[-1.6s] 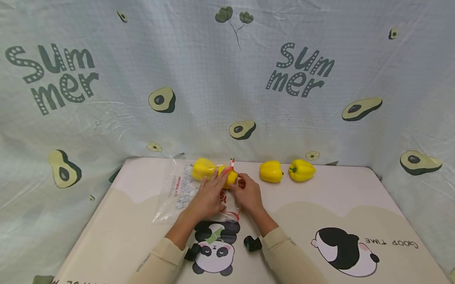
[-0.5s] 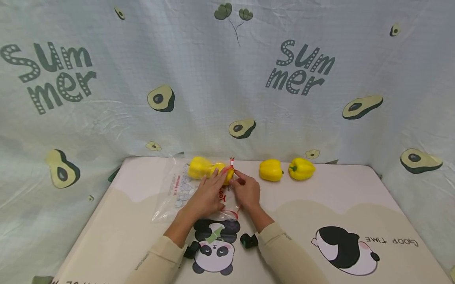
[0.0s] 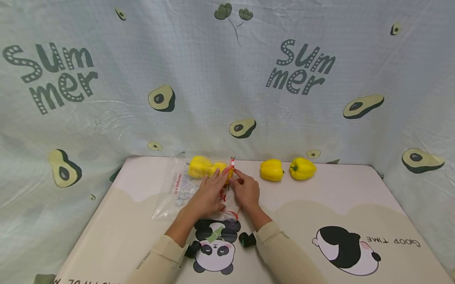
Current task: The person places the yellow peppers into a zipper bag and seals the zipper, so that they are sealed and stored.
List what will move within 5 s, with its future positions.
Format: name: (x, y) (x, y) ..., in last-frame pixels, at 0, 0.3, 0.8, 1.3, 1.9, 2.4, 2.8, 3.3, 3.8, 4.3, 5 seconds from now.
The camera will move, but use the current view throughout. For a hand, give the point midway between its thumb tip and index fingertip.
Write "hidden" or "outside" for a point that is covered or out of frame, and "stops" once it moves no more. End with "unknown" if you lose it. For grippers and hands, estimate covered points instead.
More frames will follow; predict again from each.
yellow bell pepper: (200, 167) (199, 167) (197, 166) (195, 166) (192, 167) stops
yellow bell pepper: (220, 174) (220, 173) (219, 170) (217, 169) (214, 169) stops
right hand: (230, 173) (229, 173) (227, 172) (226, 174) (223, 175) (223, 179) (233, 175) (248, 169) (266, 162) (272, 162) (272, 168)

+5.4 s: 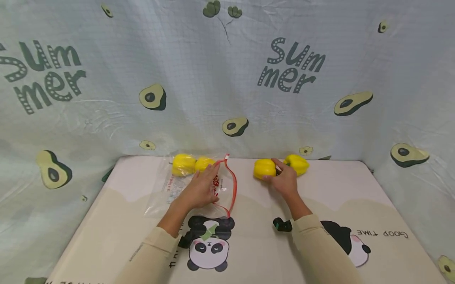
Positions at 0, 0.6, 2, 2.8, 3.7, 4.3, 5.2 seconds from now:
yellow bell pepper: (265, 170) (258, 174) (239, 183) (230, 184) (222, 185) (220, 185) (214, 184)
right hand: (265, 167) (258, 171) (239, 179) (230, 180) (220, 183) stops

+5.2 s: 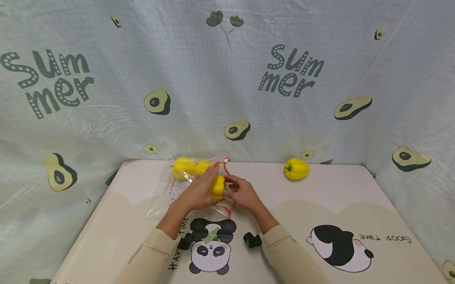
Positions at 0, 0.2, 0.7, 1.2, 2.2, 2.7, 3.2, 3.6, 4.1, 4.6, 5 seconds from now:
yellow bell pepper: (216, 187) (213, 187) (211, 187) (209, 185) (201, 184) stops
right hand: (219, 184) (216, 184) (215, 186) (210, 186) (214, 184) (237, 178) (259, 169) (280, 161) (295, 160) (293, 168) (294, 168)

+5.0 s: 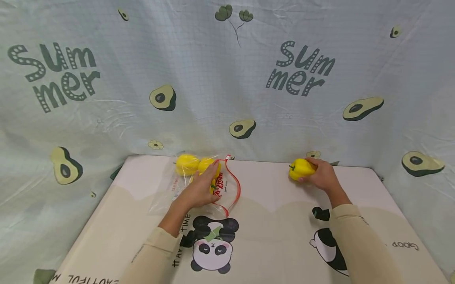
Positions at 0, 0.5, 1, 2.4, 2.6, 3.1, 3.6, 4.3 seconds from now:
yellow bell pepper: (301, 170) (295, 174) (284, 178) (259, 186) (255, 187) (243, 190) (234, 189) (226, 187)
right hand: (299, 168) (292, 172) (280, 176) (256, 184) (251, 186) (240, 188) (230, 187) (224, 184)

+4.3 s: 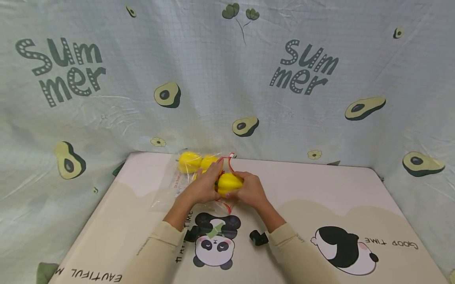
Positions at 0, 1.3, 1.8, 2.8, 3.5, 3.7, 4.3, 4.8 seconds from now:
yellow bell pepper: (202, 178) (200, 177) (195, 177) (191, 175) (188, 175) (189, 175) (186, 176) (185, 176)
yellow bell pepper: (230, 185) (226, 185) (220, 184) (217, 184) (214, 183) (215, 184) (212, 182) (209, 182)

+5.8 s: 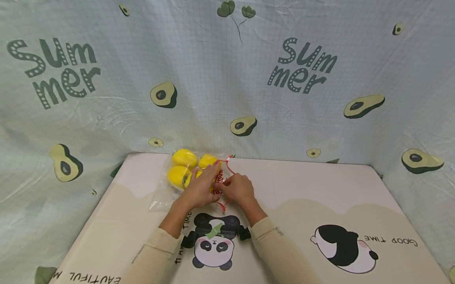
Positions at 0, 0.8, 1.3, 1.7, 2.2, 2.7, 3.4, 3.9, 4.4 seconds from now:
left hand: (217, 180) (218, 178) (226, 176) (229, 169) (224, 150) stops
right hand: (216, 188) (218, 184) (231, 156) (231, 153) stops

